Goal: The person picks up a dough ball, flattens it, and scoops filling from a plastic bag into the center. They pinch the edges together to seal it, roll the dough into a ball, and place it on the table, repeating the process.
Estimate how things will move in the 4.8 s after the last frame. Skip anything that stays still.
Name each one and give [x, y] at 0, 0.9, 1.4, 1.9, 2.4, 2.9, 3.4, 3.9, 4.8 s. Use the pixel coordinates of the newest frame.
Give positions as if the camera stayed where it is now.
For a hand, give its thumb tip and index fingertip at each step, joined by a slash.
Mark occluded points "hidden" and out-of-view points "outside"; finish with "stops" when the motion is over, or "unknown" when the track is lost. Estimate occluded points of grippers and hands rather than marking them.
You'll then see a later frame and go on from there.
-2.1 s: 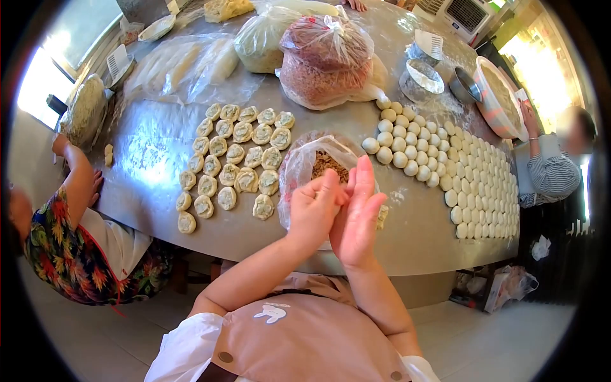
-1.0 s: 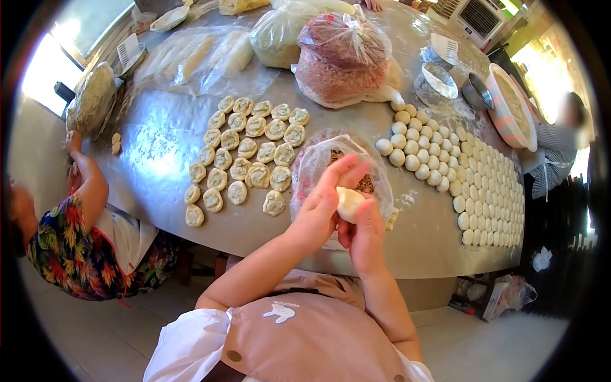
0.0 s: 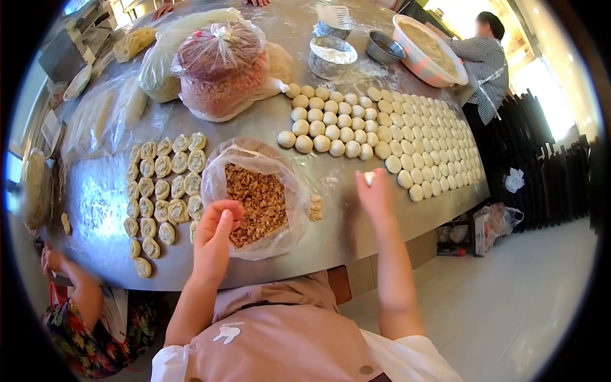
filled dough piece: [143, 267] [143, 267] [141, 269] [151, 267] [236, 218] [245, 212] [235, 209] [245, 219] [250, 202]
left hand: [226, 211]/[236, 206] [191, 246]/[200, 241] [141, 266]/[127, 267] [152, 263]/[148, 257] [234, 211]/[242, 206] [233, 196]/[249, 188] [227, 196]/[238, 190] [239, 204]/[254, 196] [245, 208]/[248, 182]
right hand: [357, 174]/[371, 175] [360, 169]/[375, 167] [372, 164]/[393, 157] [233, 218]/[238, 184] [261, 202]/[263, 193] [248, 210]/[241, 193] [259, 201]/[257, 185] [232, 241]/[238, 194] [278, 175]/[260, 161]

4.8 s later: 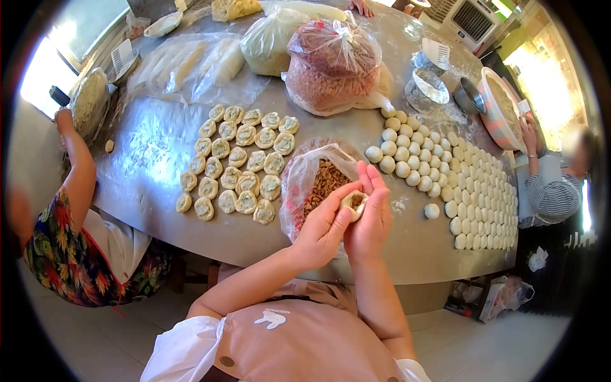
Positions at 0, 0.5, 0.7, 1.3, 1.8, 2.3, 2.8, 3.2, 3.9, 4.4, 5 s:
filled dough piece: [354, 204] [349, 217] [341, 214] [320, 205] [325, 209] [318, 211] [437, 233] [435, 222] [432, 226] stops
filled dough piece: [203, 208] [203, 208] [203, 208] [203, 208] [203, 208] [203, 208] [203, 208] [203, 208] [203, 208] [203, 208] [216, 217]
left hand: [348, 208]/[356, 185] [326, 221]/[337, 163] [332, 198]/[340, 169] [313, 176]/[335, 190] [317, 185]/[333, 168] [334, 202]/[348, 204] [304, 192]/[315, 175] [302, 211]/[315, 207] [216, 213]/[223, 207] [200, 226]/[185, 224] [222, 213]/[220, 202]
right hand: [387, 189]/[367, 169] [363, 189]/[343, 202] [338, 203]/[340, 181] [348, 207]/[347, 175] [353, 204]/[325, 198] [345, 211]/[317, 225] [430, 225]/[437, 230] [426, 219]/[438, 222] [461, 219]/[461, 218] [314, 199]/[325, 174] [333, 216]/[336, 199]

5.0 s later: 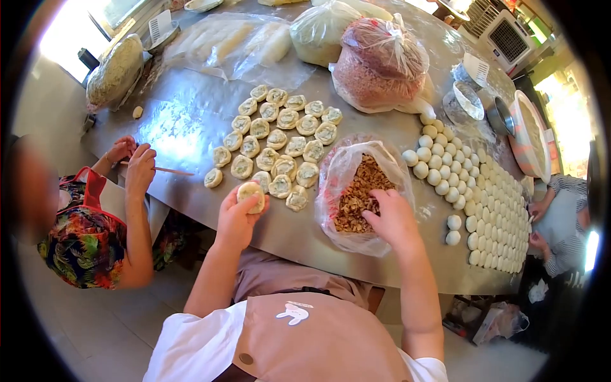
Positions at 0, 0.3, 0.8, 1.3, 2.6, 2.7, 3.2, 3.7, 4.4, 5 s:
filled dough piece: [250, 197] [341, 210] [365, 209] [364, 203] [367, 203] [367, 202] [364, 205] [378, 216] hidden hidden
left hand: [258, 194]/[256, 183] [348, 208]/[356, 202] [363, 190]/[378, 190] [367, 189]/[375, 191] [370, 195]/[376, 191] [370, 197]/[376, 192] [365, 194]/[373, 191] [377, 208]/[387, 206] [380, 203]/[393, 193] [396, 225]/[405, 189]
right hand: [368, 212]/[373, 196] [374, 209]/[379, 199] [371, 210]/[374, 189] [384, 208]/[391, 191] [372, 218]/[382, 203] [370, 218]/[380, 208] [381, 216]/[388, 213] [360, 236]/[383, 195] [395, 203]/[395, 194] [391, 202]/[373, 195]

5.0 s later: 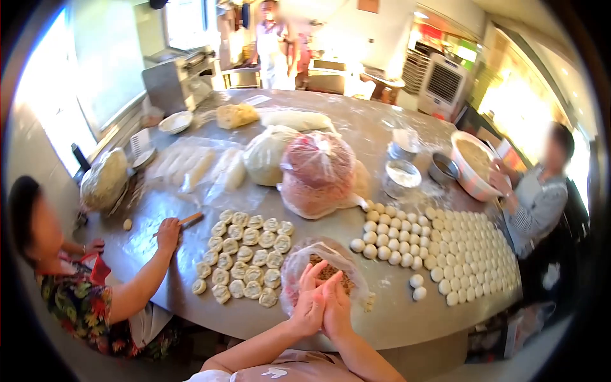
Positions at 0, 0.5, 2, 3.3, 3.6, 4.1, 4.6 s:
filled dough piece: hidden hidden [310, 295] [421, 304] stops
left hand: [323, 298]/[334, 272] [328, 292]/[340, 282] [294, 279]/[317, 280] [316, 298]/[325, 297] [309, 300]/[318, 299] [205, 283]/[206, 280] [203, 292]/[190, 287]
right hand: [330, 284]/[318, 283] [348, 266]/[362, 248] [321, 290]/[306, 292] [413, 303]/[426, 304] [410, 303]/[429, 293] [408, 309]/[420, 300] [378, 298]/[383, 293]

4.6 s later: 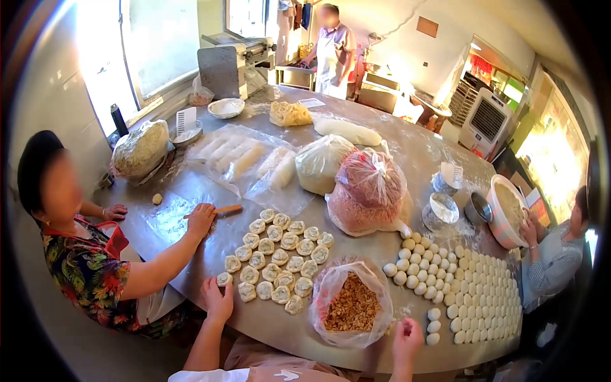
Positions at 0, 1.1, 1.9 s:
filled dough piece: [224, 280] [226, 291] [225, 296]
left hand: [228, 286]/[215, 278] [230, 289]/[225, 285] [232, 294]/[226, 288]

